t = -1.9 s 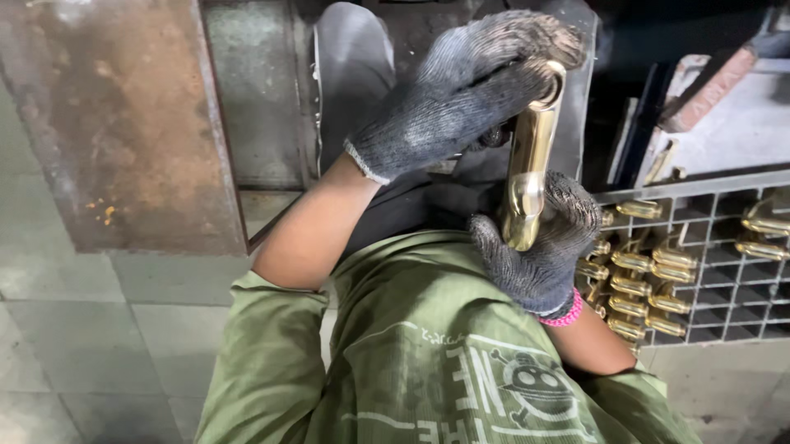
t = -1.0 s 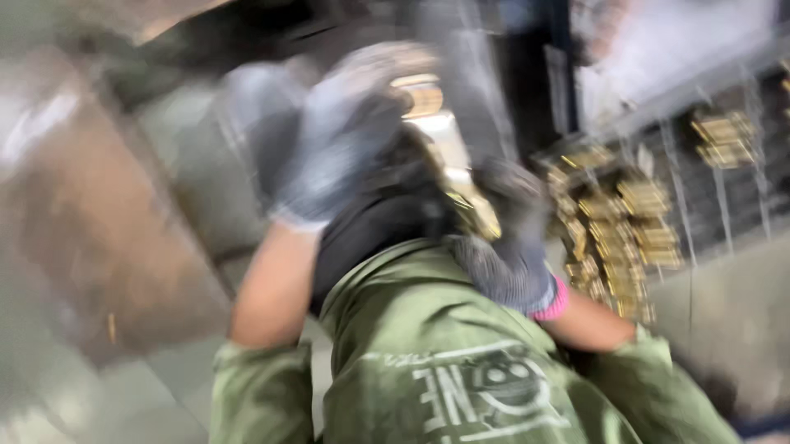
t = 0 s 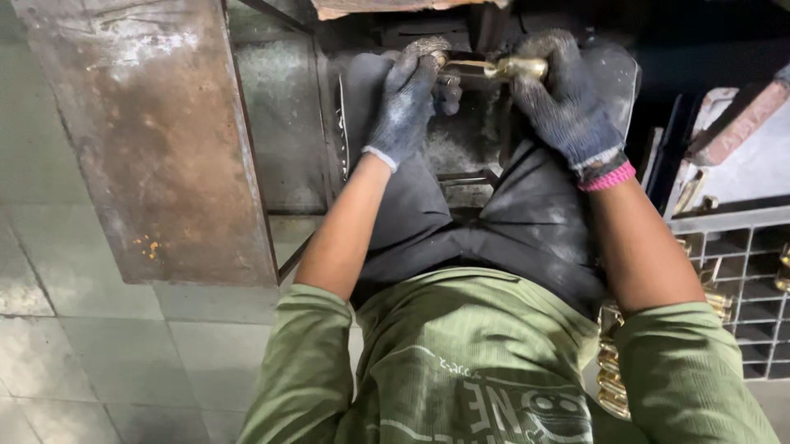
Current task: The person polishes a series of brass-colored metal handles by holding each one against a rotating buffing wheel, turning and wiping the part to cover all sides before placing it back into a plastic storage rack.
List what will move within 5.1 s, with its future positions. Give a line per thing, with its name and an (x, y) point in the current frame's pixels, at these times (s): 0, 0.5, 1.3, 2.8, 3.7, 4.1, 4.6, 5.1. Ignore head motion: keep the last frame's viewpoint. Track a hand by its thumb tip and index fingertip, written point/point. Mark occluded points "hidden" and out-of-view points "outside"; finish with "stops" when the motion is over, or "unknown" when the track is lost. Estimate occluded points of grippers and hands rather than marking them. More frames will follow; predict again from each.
brass lever handle: (491, 68) (465, 58) outside (784, 259) stops
brass lever handle: hidden hidden hidden (702, 218) (464, 17) (468, 15) (460, 30) (463, 23)
left hand: (436, 58)/(447, 60) (425, 49)/(427, 59) (430, 87)/(436, 89) (515, 169)/(522, 162) (432, 13)/(432, 29) (427, 4)/(435, 22) (419, 19)/(429, 27) (421, 7)/(427, 15)
right hand: (518, 79)/(528, 55) (482, 46)/(488, 44) outside (718, 267)/(732, 235) (465, 20)/outside (462, 12)/outside (466, 32)/outside (456, 30)/(472, 1)

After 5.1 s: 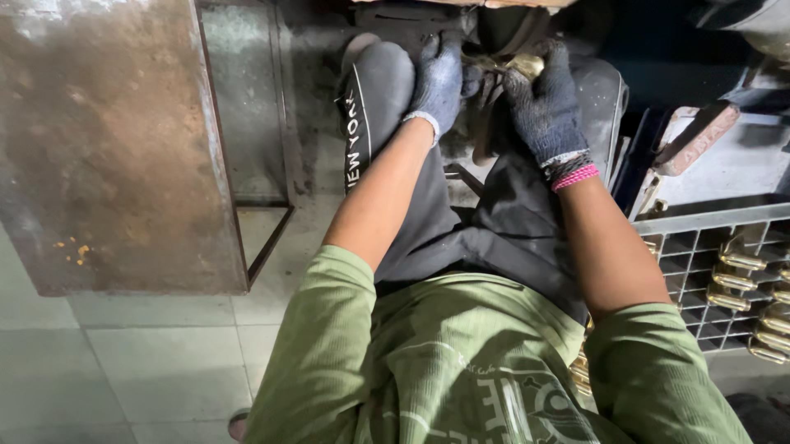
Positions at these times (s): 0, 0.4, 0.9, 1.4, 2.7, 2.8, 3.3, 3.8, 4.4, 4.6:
brass lever handle: (506, 65) (503, 58) (518, 52) (536, 204) (499, 78) (493, 68) (480, 65) (555, 139) (617, 260) (632, 225)
left hand: (457, 34)/(461, 44) (457, 27)/(467, 38) (457, 19)/(470, 45) (536, 136)/(556, 122) (461, 43)/(458, 56) (452, 35)/(445, 52) (455, 9)/(445, 35) (529, 94)/(526, 76) (702, 278)/(752, 241) (617, 211)/(621, 187)
right hand: (507, 76)/(528, 50) (507, 63)/(534, 34) (512, 54)/(539, 36) (503, 254)/(546, 225) (504, 98)/(506, 69) (495, 93)/(495, 65) (481, 85)/(478, 89) (544, 182)/(576, 153) (531, 247)/(581, 218) (620, 251)/(646, 206)

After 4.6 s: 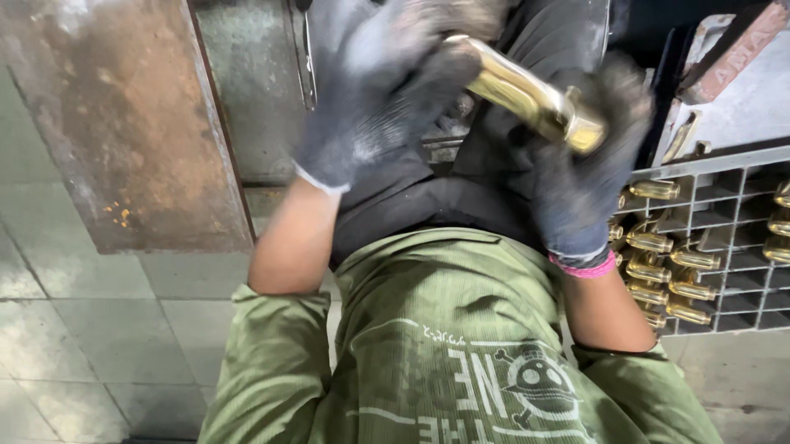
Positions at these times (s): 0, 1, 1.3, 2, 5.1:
brass lever handle: (525, 94) outside (451, 16) outside hidden
left hand: (469, 61)/(468, 33) outside/(437, 7) outside/(434, 3) outside (378, 79)/(400, 65)
right hand: (537, 137)/(569, 85) (437, 25)/outside (434, 47)/(443, 56) (417, 35)/(416, 27) unknown

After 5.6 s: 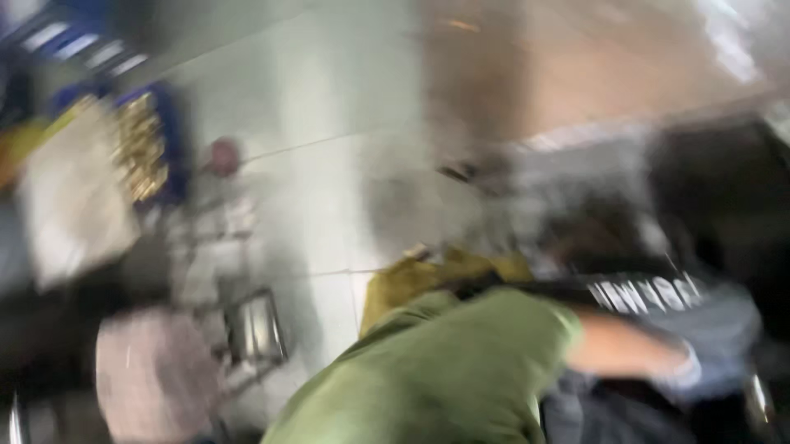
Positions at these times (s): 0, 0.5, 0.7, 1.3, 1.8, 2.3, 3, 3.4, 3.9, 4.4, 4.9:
brass lever handle: hidden (681, 253) (693, 254) (687, 258) (694, 259) (700, 256) (694, 245) outside outside outside (687, 301)
left hand: (639, 208)/(659, 227) (663, 225)/(686, 247) (671, 226)/(693, 248) (676, 225)/(676, 243) (694, 218)/(681, 232) (713, 214)/(687, 234) (697, 208)/(680, 225) outside/(782, 437) outside (741, 418)/(739, 402) (698, 255)/(678, 267)
right hand: (685, 278)/(686, 279) (700, 269)/(703, 275) (716, 276)/(695, 281) (711, 284)/(698, 284) (739, 296)/(714, 313) (730, 288)/(711, 304) (734, 293)/(709, 310) outside/(654, 427) outside outside/(676, 436) (704, 332)/(686, 358)

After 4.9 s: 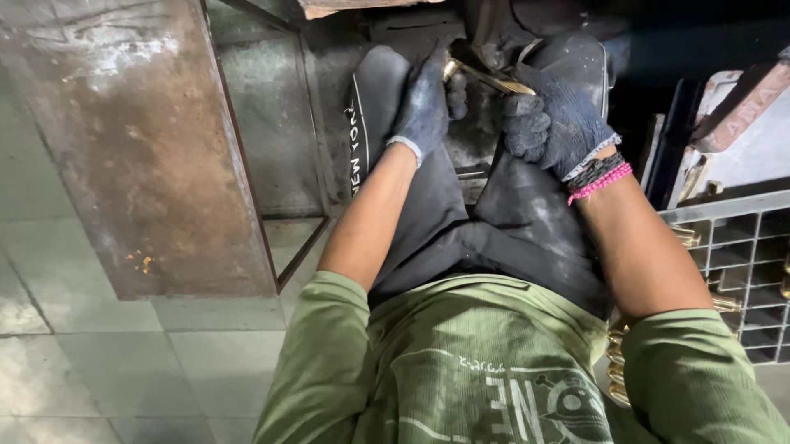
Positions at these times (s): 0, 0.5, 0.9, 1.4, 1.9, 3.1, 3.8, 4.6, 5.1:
brass lever handle: (485, 74) (489, 61) (493, 54) (557, 203) (566, 173) (526, 167) (683, 219) (619, 224) (788, 266)
left hand: (445, 48)/(455, 68) (449, 37)/(461, 58) (454, 33)/(472, 34) (514, 163)/(540, 140) (520, 134)/(546, 120) (499, 86)/(542, 98) (680, 157)/(702, 157) (540, 167)/(547, 142) (484, 153)/(487, 141)
right hand: (522, 67)/(538, 99) (523, 52)/(523, 74) (535, 40)/(517, 54) (571, 260)/(519, 219) (603, 207)/(553, 193) (520, 216)/(533, 170) (664, 272)/(662, 236) (703, 191)/(609, 182) (761, 297)/(761, 262)

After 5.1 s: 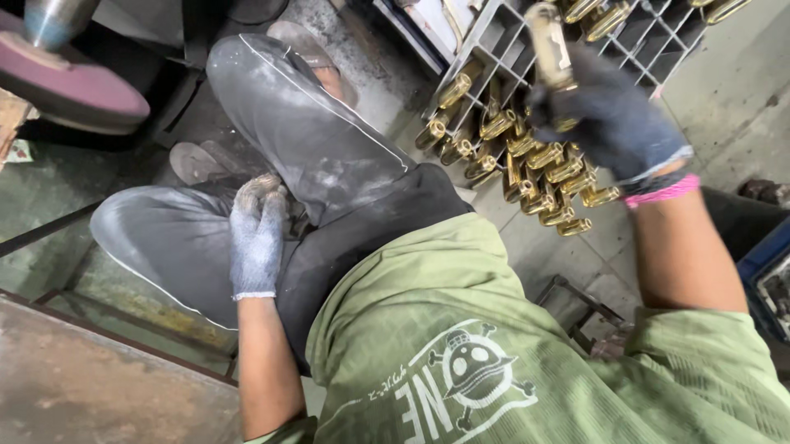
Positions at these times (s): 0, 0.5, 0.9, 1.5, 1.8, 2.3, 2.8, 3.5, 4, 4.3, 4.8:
brass lever handle: (553, 59) (622, 23) (610, 27) (628, 26) (628, 26) (628, 26) (628, 26) (628, 26) (628, 26) hidden hidden
brass lever handle: (548, 101) (548, 101) (548, 101) (526, 88) (509, 100) (470, 127) (181, 189) (149, 97) (156, 91) (150, 102) (134, 113)
left hand: (276, 197)/(272, 183) (278, 194)/(277, 182) (278, 188)/(276, 177) (279, 183)/(278, 173) (270, 183)/(267, 169) (332, 194)/(330, 175) (115, 217)/(135, 189) (152, 107)/(166, 114) (130, 116)/(168, 108) (114, 120)/(167, 125) (112, 124)/(142, 123)
right hand: (557, 108)/(542, 69) (614, 72)/(640, 25) (614, 50)/(624, 6) (522, 85)/(529, 53) (527, 92)/(530, 55) (498, 157)/(503, 140) (219, 196)/(192, 152) (132, 123)/(107, 79) (129, 112)/(130, 80) (142, 107)/(134, 69) (141, 126)/(113, 94)

